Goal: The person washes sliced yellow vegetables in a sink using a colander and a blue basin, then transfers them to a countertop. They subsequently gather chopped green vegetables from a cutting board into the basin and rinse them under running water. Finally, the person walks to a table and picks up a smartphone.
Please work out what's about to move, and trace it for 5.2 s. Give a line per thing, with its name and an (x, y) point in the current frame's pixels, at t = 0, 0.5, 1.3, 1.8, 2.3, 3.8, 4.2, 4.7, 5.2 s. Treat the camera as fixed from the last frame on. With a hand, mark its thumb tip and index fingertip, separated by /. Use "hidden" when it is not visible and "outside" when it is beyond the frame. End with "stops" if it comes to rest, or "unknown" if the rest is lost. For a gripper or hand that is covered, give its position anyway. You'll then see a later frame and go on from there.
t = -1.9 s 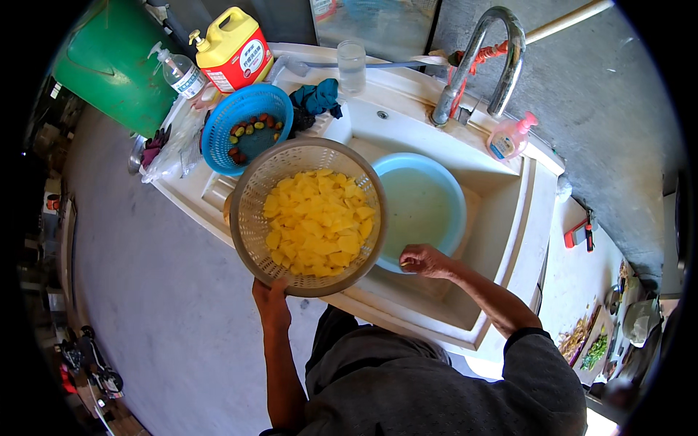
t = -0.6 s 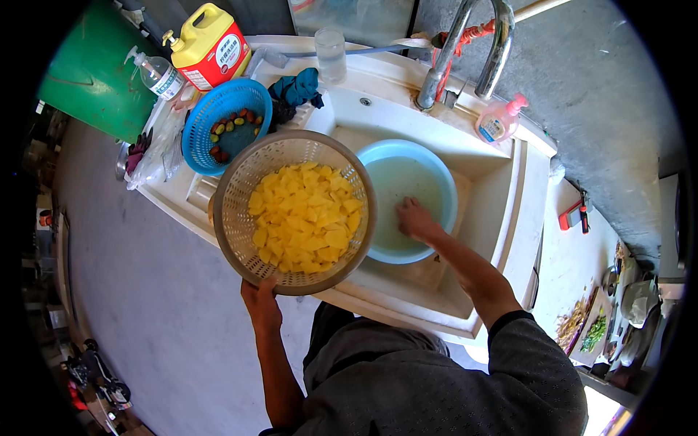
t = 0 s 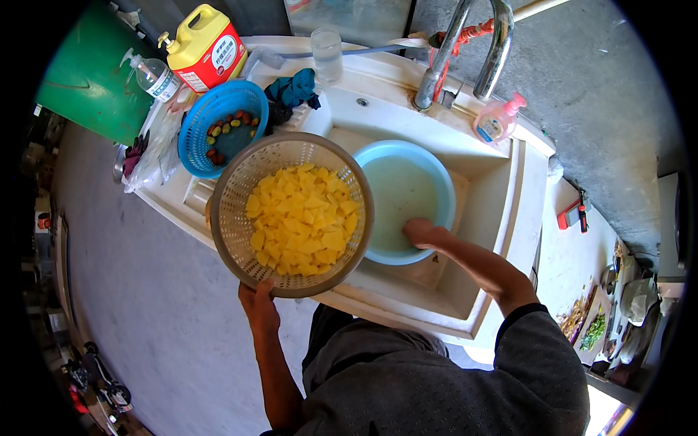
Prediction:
right hand: (414, 236)/(413, 238) (427, 249)/(420, 252) (395, 190)/(393, 173) (414, 226)/(410, 223) (408, 209)/(410, 198) (387, 226)/(382, 221) (392, 239)/(388, 239) (383, 252)/(382, 251) (392, 262)/(390, 255)

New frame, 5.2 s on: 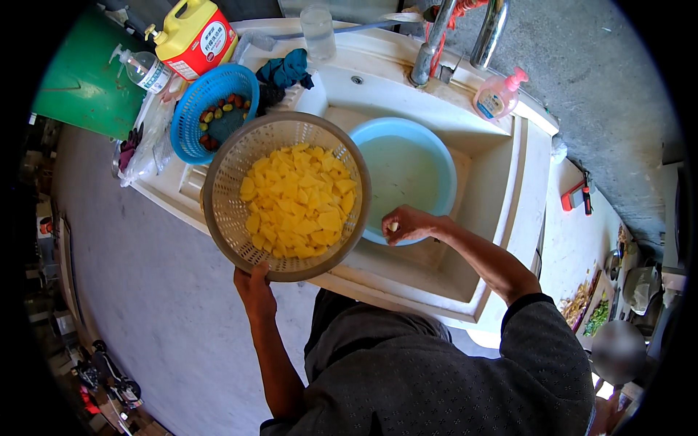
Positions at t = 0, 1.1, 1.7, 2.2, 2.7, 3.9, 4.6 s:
grey colander of sliced yellow vegetables: (287, 196) (289, 194) (292, 196) (291, 194) (307, 193) (544, 223) (543, 223)
left hand: (263, 263)/(255, 247) (265, 262)/(258, 246) (264, 264)/(256, 248) (260, 262)/(251, 244) (265, 253)/(249, 228) (491, 200)/(483, 185) (337, 195)/(315, 174)
right hand: (393, 243)/(391, 236) (387, 149)/(387, 138) (367, 206)/(361, 195) (379, 204)/(383, 195) (349, 226)/(350, 225) (544, 275)/(527, 281) (423, 257)/(449, 240)

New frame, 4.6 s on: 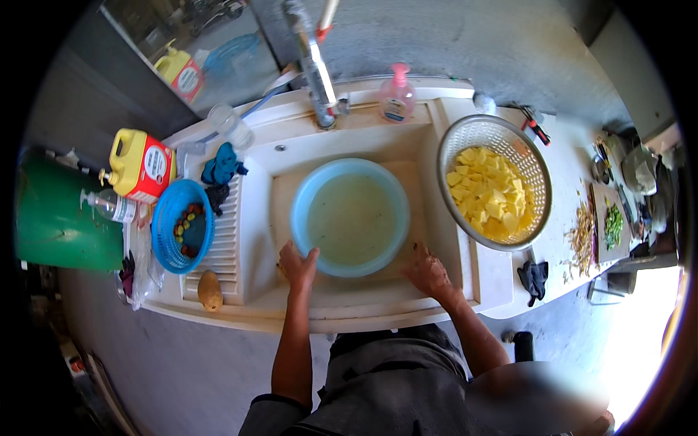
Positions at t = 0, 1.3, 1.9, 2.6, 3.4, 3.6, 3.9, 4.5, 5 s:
light blue plastic basin: (350, 217) (320, 221) (294, 206) (263, 215) (247, 239) (242, 231) (274, 241) (301, 230) (327, 230)
left hand: (310, 250)/(284, 241) (285, 219)/(278, 226) (309, 234)/(296, 234) (250, 263)/(244, 262) (280, 275)/(271, 285) (287, 271)/(278, 283) (273, 266)/(272, 267) (289, 252)/(290, 255) (307, 248)/(306, 252)
right hand: (406, 268)/(422, 242) (374, 268)/(374, 277) (327, 270)/(330, 284) (375, 230)/(373, 229) (391, 228)/(392, 225) (394, 225)/(394, 223) (381, 221)/(379, 218) (476, 187)/(470, 175) (501, 204)/(500, 191)

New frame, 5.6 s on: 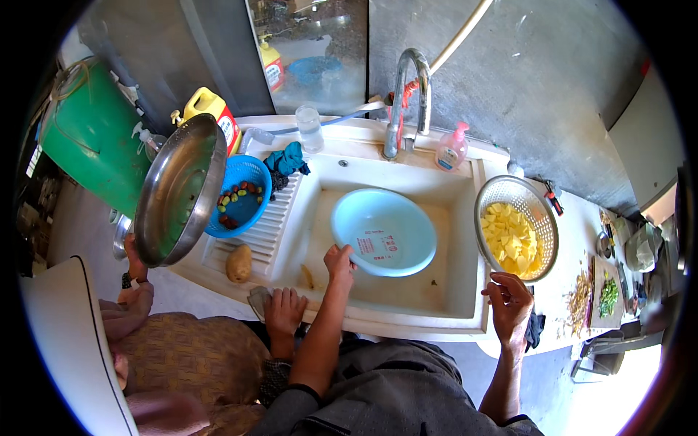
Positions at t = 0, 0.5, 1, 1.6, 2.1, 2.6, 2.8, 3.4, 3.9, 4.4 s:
light blue plastic basin: (384, 232) (381, 232) (382, 236) (507, 299) stops
left hand: (351, 246)/(348, 248) (345, 250)/(343, 247) (336, 252)/(318, 242) (536, 346)/(543, 318) (575, 340)/(582, 319) (594, 323)/(602, 292) (598, 316)/(603, 285) (603, 289)/(600, 275) (606, 310)/(608, 284) (609, 307)/(610, 280)
right hand: (494, 287)/(494, 277) (449, 292)/(450, 281) (520, 371)/(528, 360) (513, 429)/(518, 427) (544, 404)/(545, 402) (578, 382)/(579, 378) (587, 367)/(588, 363) (602, 361)/(602, 357) (616, 324)/(618, 318) (614, 305)/(619, 293)

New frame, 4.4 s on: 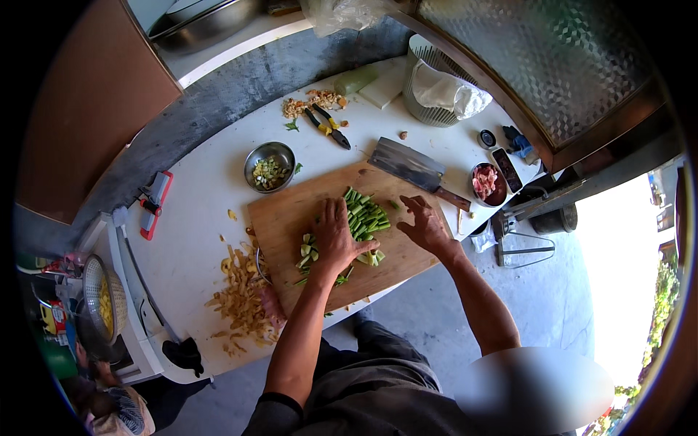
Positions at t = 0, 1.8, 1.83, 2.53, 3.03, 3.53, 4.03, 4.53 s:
pile of chopped green vegetables: (347, 231) (369, 231) (368, 231) (341, 242) stops
left hand: (376, 244)/(340, 200) (374, 254)/(366, 223) (378, 259)/(370, 228) (242, 362)/(224, 354) (241, 374)/(227, 367) (241, 379)/(228, 372) (233, 367)/(223, 358) (252, 340)/(246, 328)
right hand: (401, 227)/(403, 198) (384, 232)/(375, 192) (385, 231)/(377, 193) (388, 224)/(370, 188) (384, 225)/(368, 187) (379, 230)/(365, 193) (378, 233)/(380, 195) (363, 239)/(386, 203)

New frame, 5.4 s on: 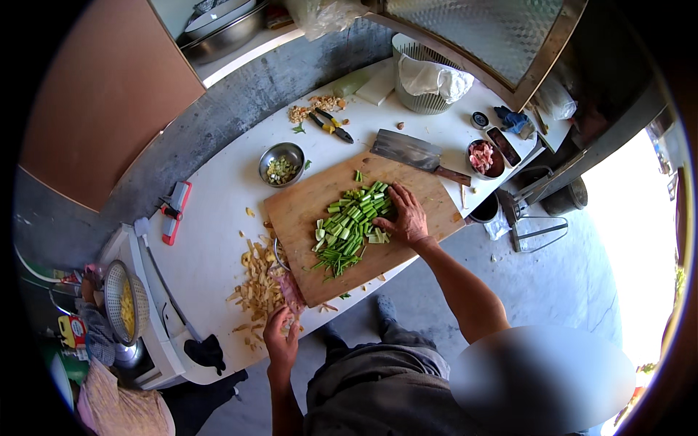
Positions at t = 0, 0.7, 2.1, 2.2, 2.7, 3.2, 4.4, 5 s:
left hand: (296, 323)/(288, 308) (297, 329)/(287, 315) (328, 299)/(311, 292) (329, 300)/(314, 295) (322, 299)/(308, 293) (203, 357)/(196, 354) (167, 379)/(164, 376) (153, 358)/(155, 357)
right hand: (376, 220)/(392, 188) (378, 219)/(394, 187) (381, 219)/(396, 186) (381, 219)/(396, 186) (391, 215)/(397, 183) (399, 209)/(402, 181) (407, 189)/(413, 168) (407, 192)/(413, 169)

